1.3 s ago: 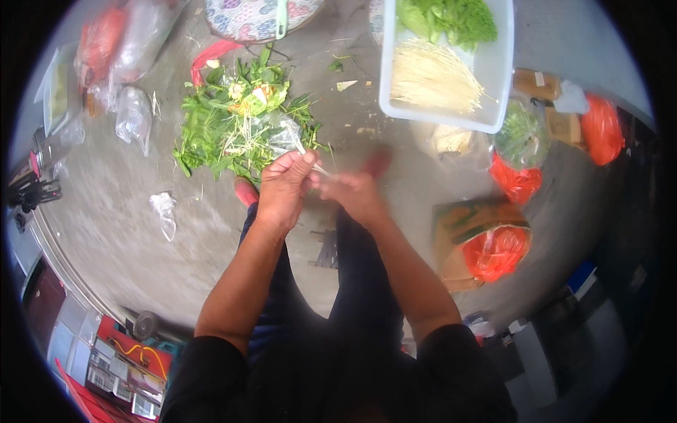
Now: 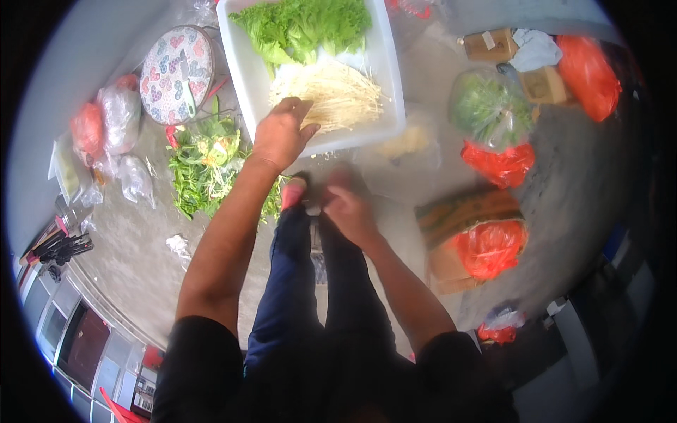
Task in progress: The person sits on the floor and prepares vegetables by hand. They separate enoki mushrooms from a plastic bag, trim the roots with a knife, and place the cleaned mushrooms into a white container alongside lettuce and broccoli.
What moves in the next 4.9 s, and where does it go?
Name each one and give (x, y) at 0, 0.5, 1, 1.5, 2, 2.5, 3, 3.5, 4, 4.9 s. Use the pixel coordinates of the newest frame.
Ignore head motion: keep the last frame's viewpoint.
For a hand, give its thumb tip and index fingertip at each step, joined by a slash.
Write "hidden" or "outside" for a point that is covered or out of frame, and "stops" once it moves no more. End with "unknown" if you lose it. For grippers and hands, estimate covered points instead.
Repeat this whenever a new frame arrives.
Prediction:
left hand: (308, 118)/(306, 104) (319, 102)/(314, 95) (322, 101)/(321, 89) (329, 109)/(330, 87) (321, 137)/(328, 125) (287, 293)/(287, 292) (275, 339)/(270, 336) (371, 241)/(374, 238) (362, 244)/(369, 238) (373, 218)/(374, 214)
right hand: (328, 208)/(332, 188) (355, 123)/(357, 110) (348, 96)/(344, 92) (361, 109)/(353, 96) (372, 283)/(377, 276) (395, 305)/(397, 301) (413, 322)/(411, 320) (395, 168)/(396, 167) (379, 153)/(384, 151) (415, 179)/(414, 180)

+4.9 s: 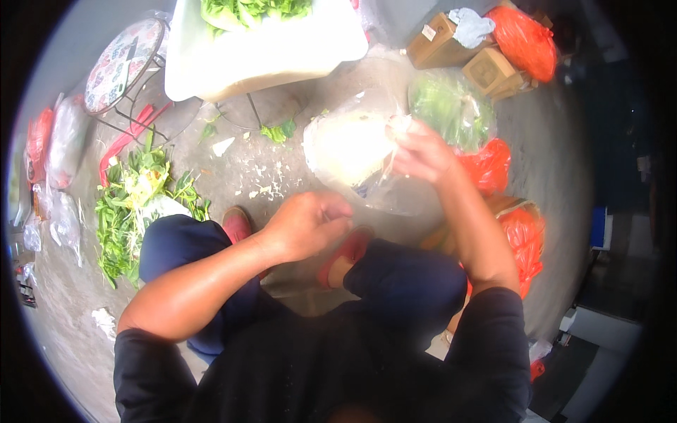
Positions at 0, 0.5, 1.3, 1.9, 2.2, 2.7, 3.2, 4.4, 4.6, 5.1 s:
clear plastic bag of enoki: (362, 148) (362, 148) (362, 148) (362, 148) (361, 157) (361, 152) (364, 157) stops
few loose enoki strands: (396, 132) outside (291, 40) hidden hidden hidden hidden hidden hidden hidden
left hand: (344, 224)/(345, 218) (362, 243)/(361, 237) (346, 237)/(350, 225) (332, 242)/(335, 228) (328, 240)/(348, 204) (320, 213)/(327, 196) (325, 203)/(325, 196) (334, 222)/(329, 213) stops
right hand: (395, 133)/(393, 137) outside (318, 31)/(306, 27) (369, 133)/(368, 131) (348, 217)/(337, 209) (330, 179)/(331, 176) (349, 183)/(348, 181) (366, 188)/(363, 186) (366, 189)/(366, 190) (373, 174)/(370, 171)

